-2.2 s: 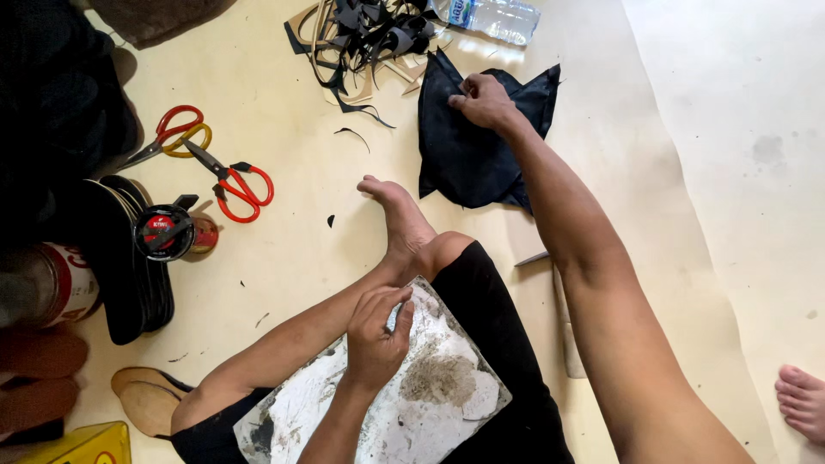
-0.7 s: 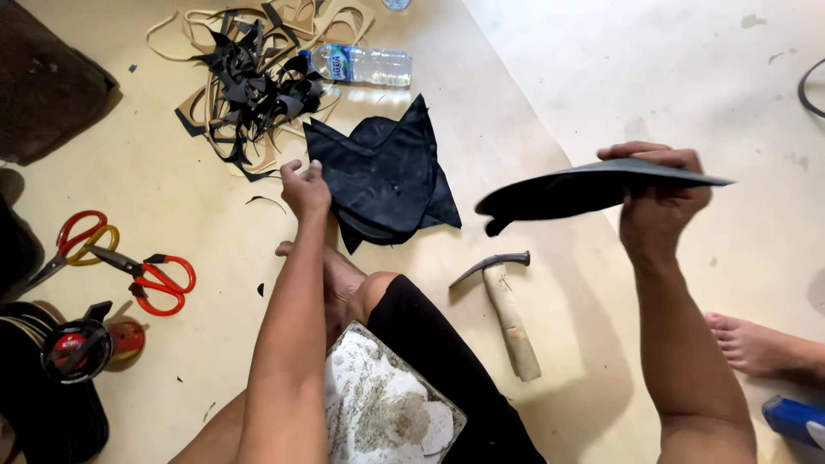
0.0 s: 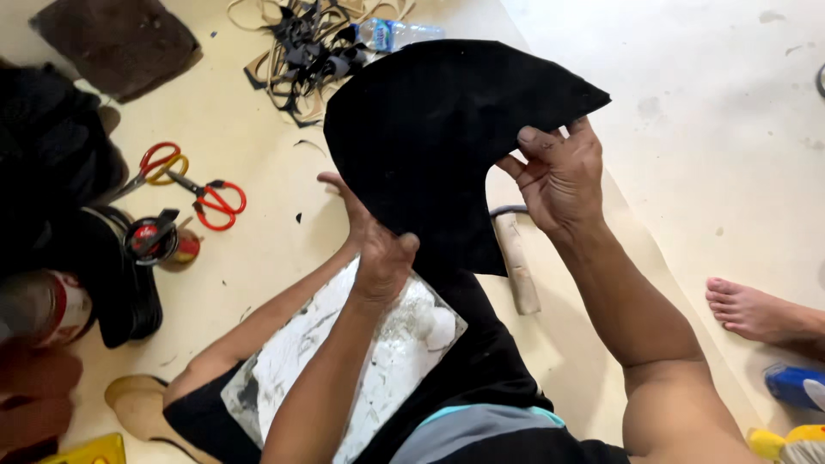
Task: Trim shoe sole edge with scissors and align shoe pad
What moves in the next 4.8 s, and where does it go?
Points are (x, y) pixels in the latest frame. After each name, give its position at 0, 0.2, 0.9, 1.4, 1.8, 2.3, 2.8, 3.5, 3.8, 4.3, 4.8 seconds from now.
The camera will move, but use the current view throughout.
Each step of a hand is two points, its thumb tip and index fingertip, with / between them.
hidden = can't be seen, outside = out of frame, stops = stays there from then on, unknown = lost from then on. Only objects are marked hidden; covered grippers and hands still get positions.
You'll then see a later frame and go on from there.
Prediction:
black curved shoe upper piece with lining: (432, 129) (409, 190) (385, 295) (365, 274) (359, 282) (326, 301) (318, 341) (330, 337) (286, 368) (305, 351) (296, 325)
red-handled scissors: (209, 198) (209, 198) (209, 198) (209, 198) (209, 198) (209, 198) (209, 198) (264, 167) (429, 219) (448, 249) (466, 216)
stained white work slab: (355, 361) (355, 361) (355, 361) (355, 361) (355, 361) (355, 361) (355, 361) (355, 361) (355, 361) (355, 361) (401, 295)
left hand: (407, 229)/(392, 169) (380, 250)/(361, 220) (350, 331)/(348, 297) (327, 313)/(319, 271) (325, 319)/(313, 280) (289, 357)/(286, 310) (288, 386)/(297, 341) (300, 392)/(304, 365) (265, 434)/(254, 419) (291, 418)/(272, 394) (280, 401)/(269, 385)
right hand: (522, 133)/(548, 108) (497, 186)/(507, 169) (418, 339)/(412, 309) (416, 273)/(411, 227) (418, 256)/(414, 229) (366, 272)/(355, 233) (250, 223)/(250, 216) (277, 177)/(296, 172) (422, 239)/(441, 235) (456, 275)/(461, 254) (442, 236)/(453, 222)

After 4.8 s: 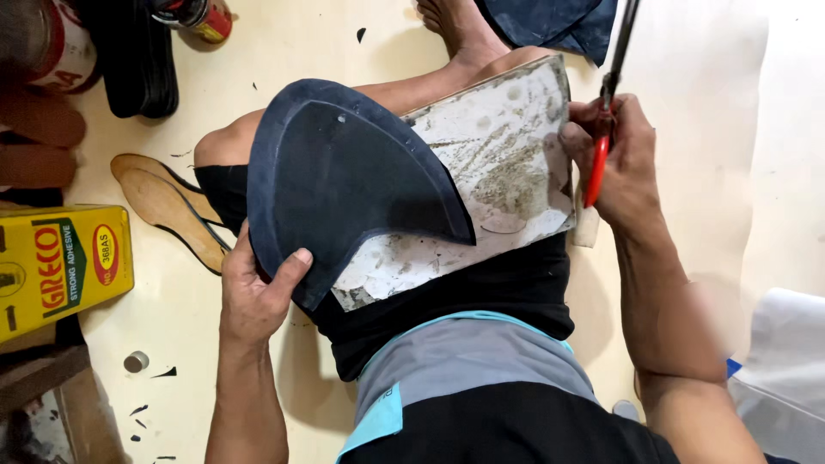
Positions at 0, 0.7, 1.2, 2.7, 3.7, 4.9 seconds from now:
black curved shoe upper piece with lining: (342, 174) (549, 90) (486, 121) (487, 126) stops
red-handled scissors: (606, 113) (605, 98) (605, 87) (538, 262) stops
stained white work slab: (451, 180) (396, 192) stops
left hand: (305, 252)/(296, 230) (441, 168)/(443, 77) (433, 169)/(438, 136) (456, 186)/(470, 150) (453, 189)/(466, 153) (453, 192)/(459, 161)
right hand: (555, 129)/(575, 116) (554, 150)/(567, 139) (547, 124)/(577, 90) (519, 286)/(520, 299) (523, 287)/(528, 302) (522, 287)/(530, 302)

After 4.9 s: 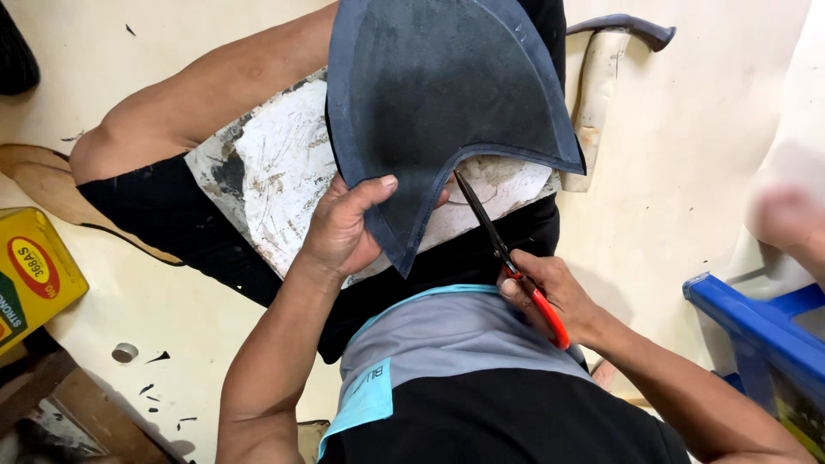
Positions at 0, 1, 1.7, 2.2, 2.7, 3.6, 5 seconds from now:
red-handled scissors: (516, 271) (515, 274) (515, 276) (514, 277) (524, 270) (523, 262) (534, 262)
right hand: (498, 277)/(509, 289) (498, 285)/(510, 295) (495, 290)/(511, 298) (496, 293)/(509, 301) (509, 282)/(520, 296) (510, 271)/(523, 289) (518, 274)/(526, 290)

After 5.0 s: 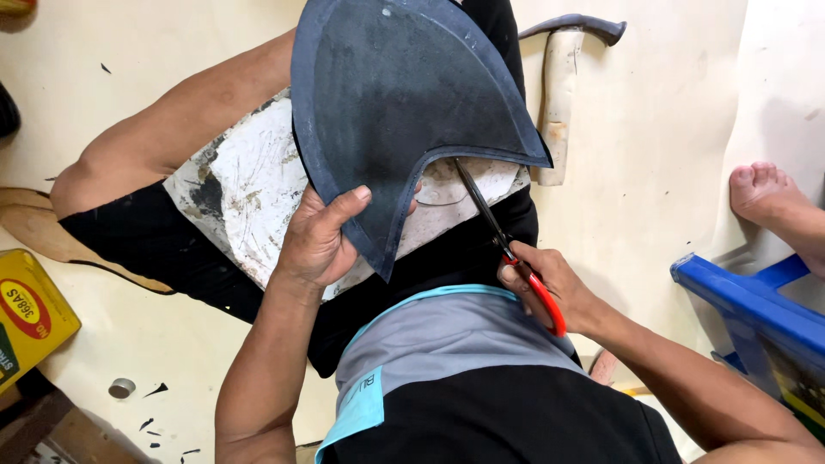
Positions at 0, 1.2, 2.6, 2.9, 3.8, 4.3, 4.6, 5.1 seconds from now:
black curved shoe upper piece with lining: (397, 97) (395, 95) (394, 96) (361, 112) (286, 195) (196, 234) (165, 213) (152, 192)
red-handled scissors: (513, 255) (517, 255) (516, 258) (555, 242) (357, 158) hidden hidden hidden
left hand: (376, 193)/(374, 153) (376, 192)/(374, 151) (372, 193)/(370, 151) (323, 212)/(309, 161) (227, 251)/(205, 176) (138, 289)/(113, 196) (24, 281)/(19, 169) (79, 252)/(171, 145)
right hand: (499, 268)/(509, 284) (500, 264)/(515, 282) (501, 265)/(516, 283) (534, 252)/(532, 258) unknown

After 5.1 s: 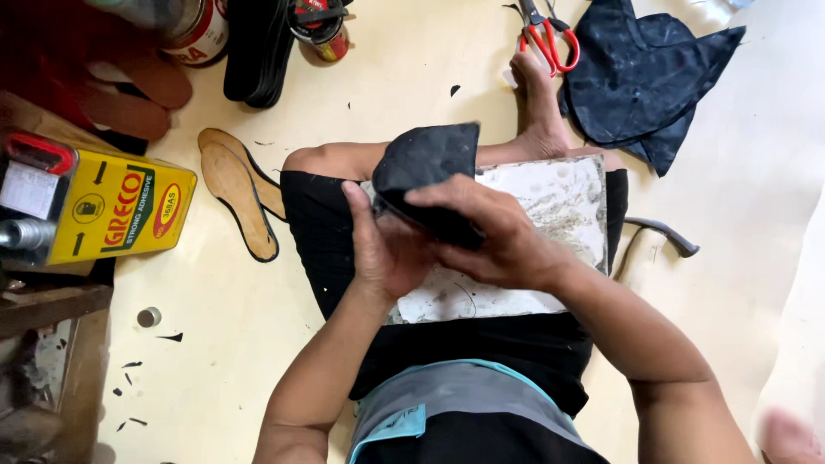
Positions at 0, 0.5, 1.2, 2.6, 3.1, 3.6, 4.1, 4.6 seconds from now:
black curved shoe upper piece with lining: (429, 174) (445, 186) (449, 185) (459, 217) (459, 222) (457, 214) (454, 232) (455, 231)
left hand: (345, 185)/(420, 160) (339, 192)/(402, 169) (317, 226)/(354, 181) (390, 245)/(406, 234) (435, 249)/(453, 230) (421, 317)/(457, 255) (409, 262)/(420, 241) (414, 265)/(423, 243)
right hand: (426, 242)/(420, 179) (517, 184)/(567, 110) (547, 145)/(549, 96) (490, 318)/(467, 297) (513, 312)/(478, 293) (527, 305)/(486, 256) (461, 324)/(443, 318) (491, 307)/(479, 297)

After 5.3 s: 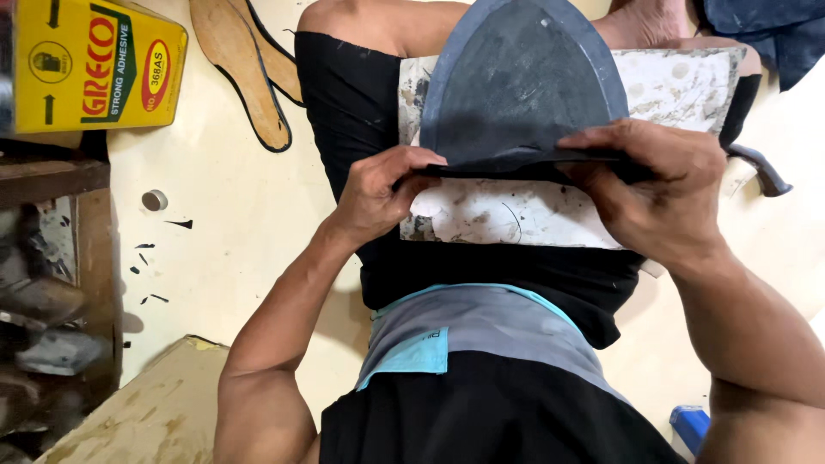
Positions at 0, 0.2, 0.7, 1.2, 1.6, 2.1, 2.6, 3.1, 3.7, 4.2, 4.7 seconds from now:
black curved shoe upper piece with lining: (522, 97) (521, 95) (538, 114) (553, 93) (585, 82) (601, 49) (543, 104) (535, 96) (530, 131) (523, 112) (539, 104)
left hand: (432, 174)/(440, 165) (428, 166)/(430, 157) (447, 159)/(440, 131) (458, 148)/(448, 91) (473, 131)/(458, 49) (459, 110)/(443, 44) (407, 205)/(446, 154) (491, 131)/(484, 128) (463, 200)/(441, 186) (438, 121)/(412, 76) (467, 161)/(453, 112)
right hand: (560, 158)/(565, 149) (575, 129)/(576, 126) (580, 60)/(612, 102) (613, 23)/(635, 39) (661, 3)/outside outside (597, 166)/(604, 144) (587, 262)/(587, 131) (566, 240)/(573, 187) (558, 231)/(563, 188) (576, 211)/(574, 194)

